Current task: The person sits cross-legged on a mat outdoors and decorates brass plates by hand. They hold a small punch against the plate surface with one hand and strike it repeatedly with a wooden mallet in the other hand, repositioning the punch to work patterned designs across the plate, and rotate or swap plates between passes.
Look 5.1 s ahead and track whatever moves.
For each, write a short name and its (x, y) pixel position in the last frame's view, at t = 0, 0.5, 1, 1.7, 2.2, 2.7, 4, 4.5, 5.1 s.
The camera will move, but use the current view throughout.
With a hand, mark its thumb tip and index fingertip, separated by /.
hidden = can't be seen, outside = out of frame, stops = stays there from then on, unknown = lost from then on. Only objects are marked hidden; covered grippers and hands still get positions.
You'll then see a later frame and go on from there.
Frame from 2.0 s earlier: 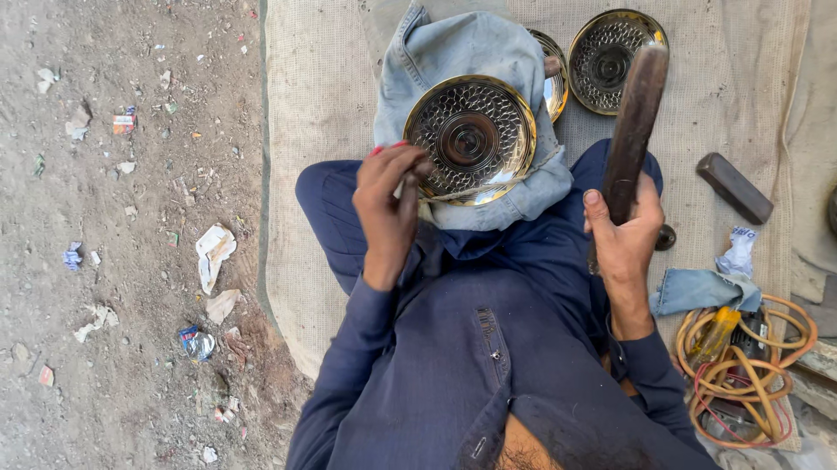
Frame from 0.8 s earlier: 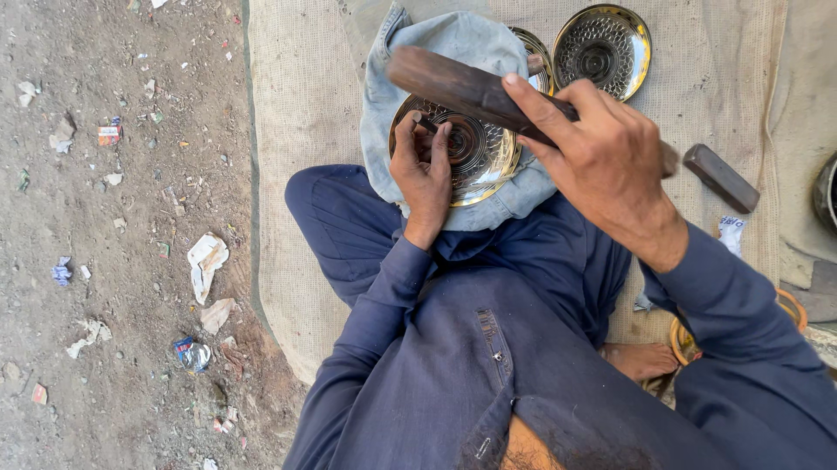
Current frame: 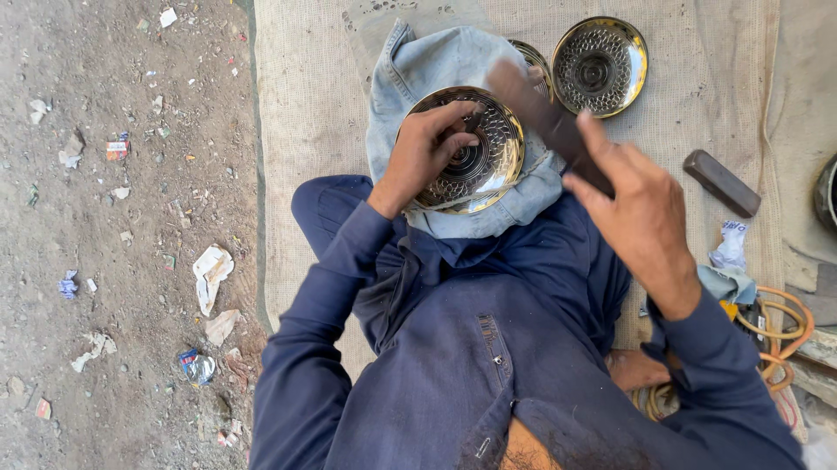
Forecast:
dark wooden mallet stick: (575, 150) (563, 220) (574, 220) (572, 136) (545, 132) (545, 116) (580, 179) (572, 221) (560, 232)
small metal punch: (471, 123) (496, 147) (496, 145) (464, 119) (424, 139) (427, 130) (476, 123) (498, 145) (494, 141)
left hand: (474, 143)/(475, 108) (483, 159)/(510, 136) (485, 156)/(513, 135) (468, 138)/(468, 103) (444, 134)/(428, 126) (446, 129)/(418, 108) (478, 146)/(491, 109) (481, 162)/(512, 137) (480, 158)/(509, 137)
right hand: (564, 180)/(587, 107) (542, 235)/(586, 192) (539, 235)/(589, 196) (556, 164)/(575, 99) (539, 148)/(492, 94) (550, 112)/(489, 80) (557, 206)/(594, 135) (535, 240)/(572, 201) (533, 246)/(568, 207)

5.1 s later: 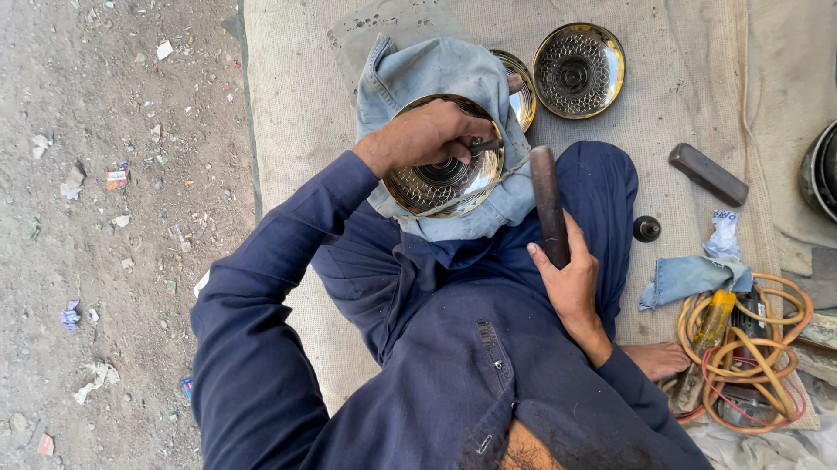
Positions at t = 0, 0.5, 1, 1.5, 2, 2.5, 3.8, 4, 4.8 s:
dark wooden mallet stick: (555, 231) (551, 224) (565, 200) (552, 121) (542, 118) (534, 118) (545, 97) (547, 97) (553, 106)
small metal punch: (483, 146) (486, 152) (476, 133) (451, 117) (423, 134) (413, 138) (418, 124) (418, 123) (427, 125)
left hand: (471, 163)/(496, 141) (473, 165)/(501, 146) (467, 155)/(486, 127) (458, 140)/(456, 105) (440, 138)/(422, 113) (430, 134)/(405, 123) (439, 128)/(413, 100) stops
right hand: (529, 247)/(560, 206) (527, 238)/(561, 201) (535, 216)/(571, 172) (536, 158)/(549, 85) (521, 145)/(486, 82) (516, 140)/(473, 89) (516, 129)/(485, 69) (518, 129)/(488, 70) (521, 134)/(493, 77)

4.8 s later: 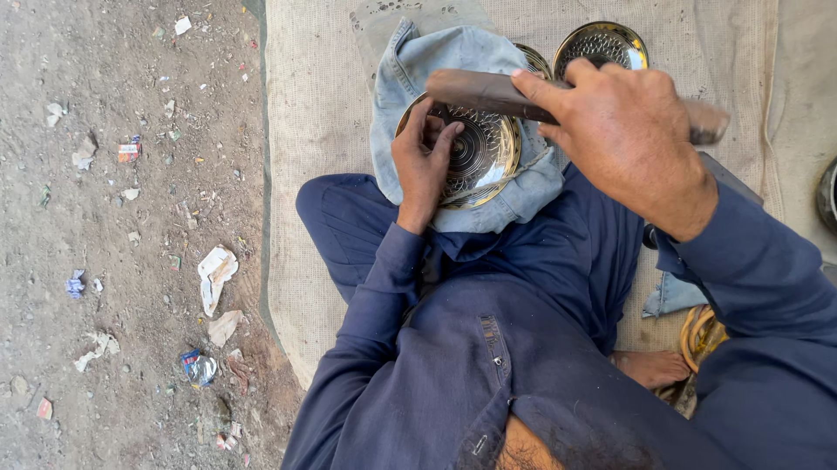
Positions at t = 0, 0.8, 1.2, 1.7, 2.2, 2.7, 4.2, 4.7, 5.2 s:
dark wooden mallet stick: (573, 103) (550, 97) (542, 95) (554, 105) (561, 121) (533, 110) (576, 171) (572, 164) (584, 153)
small metal punch: (442, 116) (440, 124) (441, 119) (441, 123) (442, 128) (441, 123) (487, 114) (494, 117) (495, 117)
left hand: (455, 124)/(431, 94) (454, 135)/(436, 110) (456, 134)/(436, 105) (455, 135)/(435, 112) (456, 135)/(437, 117) (457, 137)/(436, 112) (484, 135)/(499, 95) (487, 139)/(505, 101) (485, 140)/(505, 101)
right hand: (538, 131)/(514, 70) (538, 131)/(521, 61) (539, 130)/(517, 62) (539, 141)/(518, 80) (535, 152)/(513, 91) (535, 149)/(514, 90) (557, 200)/(596, 145) (554, 187)/(583, 131) (556, 186)/(585, 132)

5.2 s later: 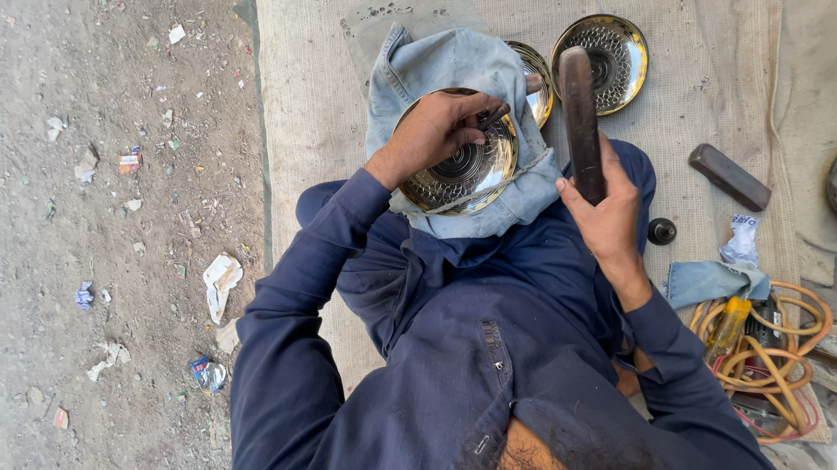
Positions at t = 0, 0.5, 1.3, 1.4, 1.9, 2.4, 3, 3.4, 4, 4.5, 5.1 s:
dark wooden mallet stick: (585, 150) (572, 168) (571, 171) (579, 160) (570, 169) (569, 168) (566, 176) (559, 182) (577, 221) (570, 224) (568, 226)
small metal punch: (493, 117) (491, 118) (489, 116) (479, 109) (478, 123) (481, 125) (481, 129) (481, 130) (489, 128) (502, 149) (505, 158)
left hand: (483, 140)/(502, 101) (482, 141)/(501, 101) (482, 136)/(499, 98) (480, 132)/(492, 95) (473, 147)/(485, 106) (475, 148)/(491, 109) (474, 152)/(491, 113) (473, 153)/(491, 114) (478, 149)/(498, 117) (488, 162)/(519, 142) (485, 170)/(523, 153)
right hand: (557, 184)/(585, 129) (558, 190)/(582, 134) (558, 193)/(585, 133) (560, 194)/(590, 135) (551, 199)/(586, 142) (542, 202)/(577, 142) (545, 205)/(573, 157) (543, 212)/(573, 165) (541, 237)/(557, 222) (528, 239)/(548, 236) (529, 241)/(551, 238)

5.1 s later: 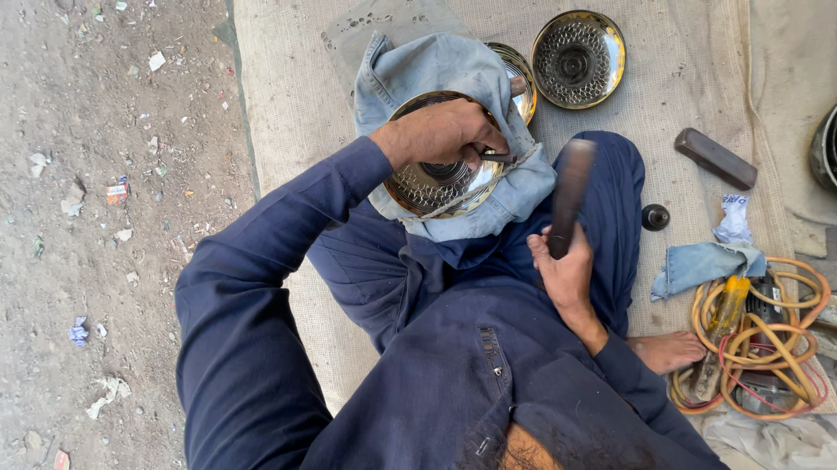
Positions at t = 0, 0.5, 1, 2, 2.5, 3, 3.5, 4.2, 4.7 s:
dark wooden mallet stick: (564, 219) (544, 222) (555, 222) (560, 214) (551, 219) (535, 218) (545, 213) (565, 202) (559, 140)
small metal punch: (496, 157) (495, 157) (491, 157) (479, 149) (480, 155) (476, 157) (467, 128) (474, 139) (448, 117)
left hand: (477, 171)/(513, 150) (475, 170)/(511, 150) (471, 170)/(508, 150) (465, 164)/(497, 142) (463, 168)/(496, 150) (460, 169)/(493, 151) (459, 153)/(481, 128) (464, 152)/(493, 129) (452, 138)/(462, 100)
right hand: (526, 237)/(547, 233) (524, 236)/(543, 235) (518, 239)/(541, 237) (520, 233)/(541, 229) (518, 235)/(539, 230) (510, 239)/(535, 234) (517, 232)/(545, 213) (529, 215)/(566, 179) (538, 170)/(562, 110)

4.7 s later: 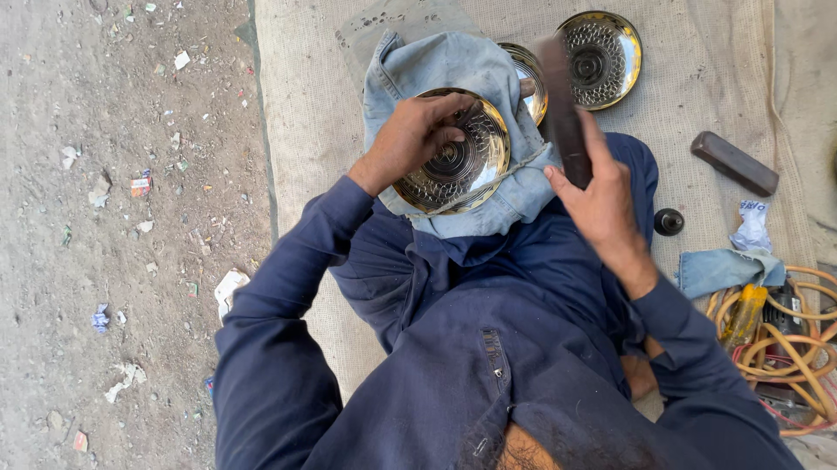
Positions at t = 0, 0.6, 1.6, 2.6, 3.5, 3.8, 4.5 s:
dark wooden mallet stick: (570, 141) (557, 123) (557, 120) (559, 113) (537, 98) stops
small metal punch: (459, 116) (451, 116) (447, 119) (430, 119) (417, 131) stops
left hand: (462, 137)/(473, 100) (459, 134)/(463, 95) (455, 139)/(453, 100) (447, 130)/(434, 93) (439, 133)/(412, 108) (436, 135)/(411, 121) (437, 126)/(410, 117)
right hand: (549, 171)/(574, 110) (538, 163)/(555, 88) (549, 154)/(565, 81) (536, 132)/(514, 69) (514, 126)/(472, 78) (501, 119)/(459, 74) (534, 90)/(468, 79)

